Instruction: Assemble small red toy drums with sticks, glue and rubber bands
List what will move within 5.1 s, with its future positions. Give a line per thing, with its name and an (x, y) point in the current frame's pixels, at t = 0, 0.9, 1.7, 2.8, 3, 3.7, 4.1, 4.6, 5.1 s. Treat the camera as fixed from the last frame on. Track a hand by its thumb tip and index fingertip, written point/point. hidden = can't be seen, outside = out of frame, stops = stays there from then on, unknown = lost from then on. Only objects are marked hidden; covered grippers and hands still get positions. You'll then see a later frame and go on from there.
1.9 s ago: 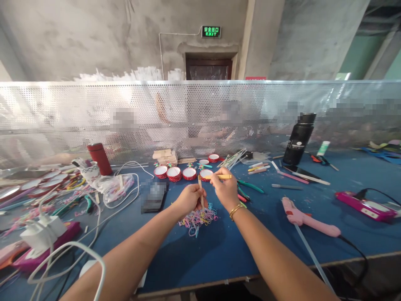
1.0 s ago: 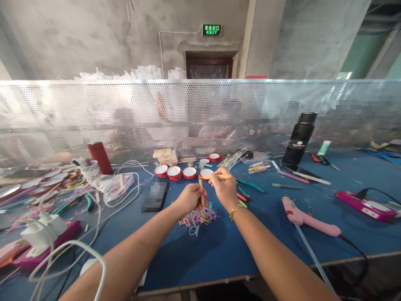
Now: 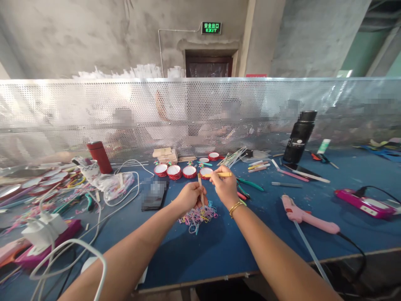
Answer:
right hand: (211, 173)/(214, 178) (210, 173)/(214, 178) (211, 173)/(214, 178) (205, 174)/(205, 173) (200, 179)/(205, 173) (200, 180)/(206, 173) (218, 167)/(211, 171) (215, 171)/(218, 176) (213, 173)/(216, 177)

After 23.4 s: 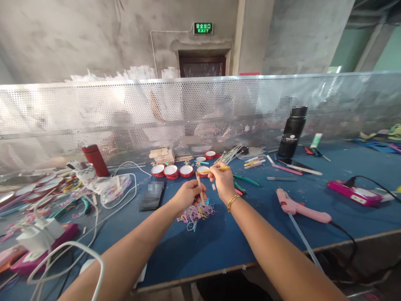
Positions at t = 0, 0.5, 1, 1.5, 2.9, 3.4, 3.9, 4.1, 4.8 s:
wooden stick: (200, 187) (200, 187) (199, 187) (195, 185) (184, 174) (184, 175) (185, 175) (185, 174) (188, 171)
yellow marker: (214, 170) (213, 171) (216, 170) (223, 166) (220, 170) (215, 174) (214, 176) (214, 175) (212, 172)
small translucent marker cap: (214, 186) (214, 186) (214, 186) (214, 186) (197, 177) (198, 176) hidden hidden hidden
left hand: (204, 187)/(204, 190) (205, 187)/(204, 190) (203, 186)/(203, 188) (202, 182)/(200, 186) (199, 174)/(197, 177) (199, 176)/(195, 178) (201, 177)/(200, 179) (202, 177)/(201, 177) (202, 175)/(200, 166)
right hand: (210, 167)/(212, 171) (209, 168)/(212, 171) (211, 167)/(214, 171) (216, 161)/(214, 163) (210, 173)/(209, 169) (220, 166)/(219, 175) (213, 170)/(217, 177) (215, 169)/(218, 176) (219, 165)/(222, 170)

